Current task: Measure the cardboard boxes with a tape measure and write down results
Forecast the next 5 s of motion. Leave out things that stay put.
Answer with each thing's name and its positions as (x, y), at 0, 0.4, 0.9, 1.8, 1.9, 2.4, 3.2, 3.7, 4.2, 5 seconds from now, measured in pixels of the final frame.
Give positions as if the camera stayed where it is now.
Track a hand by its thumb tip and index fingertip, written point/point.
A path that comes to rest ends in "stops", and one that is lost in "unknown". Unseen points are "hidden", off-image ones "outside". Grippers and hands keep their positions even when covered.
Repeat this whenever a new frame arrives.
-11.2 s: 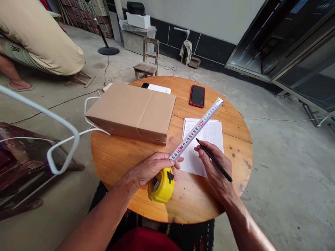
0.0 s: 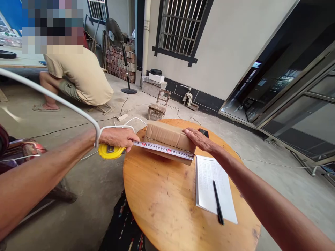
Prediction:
yellow tape measure: (111, 149) (114, 148) (115, 148) (85, 200) (73, 223) (104, 245) (150, 247) outside outside hidden
brown cardboard box: (170, 142) (170, 141) (169, 141) (167, 146) (167, 147) (166, 150) (164, 155) (164, 155) (164, 156) (162, 152)
left hand: (130, 145)/(132, 151) (132, 144)/(134, 149) (132, 143)/(132, 148) (116, 185)/(111, 197) (112, 199)/(114, 209) (127, 203)/(133, 203) (155, 209)/(158, 208) (154, 218)/(158, 215) (155, 218)/(157, 216) unknown
right hand: (187, 131)/(183, 137) (186, 131)/(181, 136) (185, 132)/(180, 135) (183, 141)/(179, 138) (183, 145)/(179, 140) (183, 140)/(184, 137) (187, 145)/(189, 136) (187, 146)/(189, 137) (187, 146)/(188, 137) (184, 142)/(185, 137)

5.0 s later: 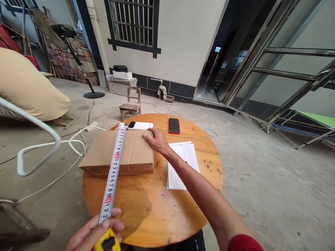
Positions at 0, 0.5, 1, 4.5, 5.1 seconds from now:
yellow tape measure: hidden hidden (151, 238) (132, 241) (158, 209)
black pen: (180, 180) (180, 180) (195, 174) (182, 168) (185, 166)
right hand: (143, 134)/(146, 129) (183, 135)/(179, 133) (194, 176)/(193, 171) (185, 170)/(183, 168) (187, 167)/(183, 169)

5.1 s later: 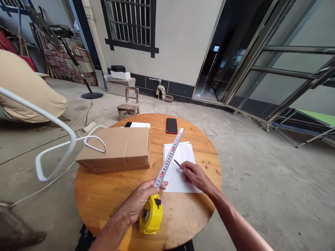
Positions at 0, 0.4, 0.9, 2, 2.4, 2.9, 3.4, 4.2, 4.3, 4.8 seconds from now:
yellow tape measure: (151, 214) (148, 215) (150, 213) (157, 210) (156, 208) stops
black pen: (181, 167) (194, 167) (189, 186) (192, 184) (191, 176) (188, 177) stops
left hand: (162, 188)/(166, 186) (158, 189)/(163, 188) (156, 186)/(159, 186) (165, 184)/(167, 185) stops
right hand: (184, 168)/(179, 170) (190, 172)/(189, 162) (183, 185)/(180, 177) (184, 181)/(179, 176) (179, 172)/(177, 172) (176, 174)/(174, 178) stops

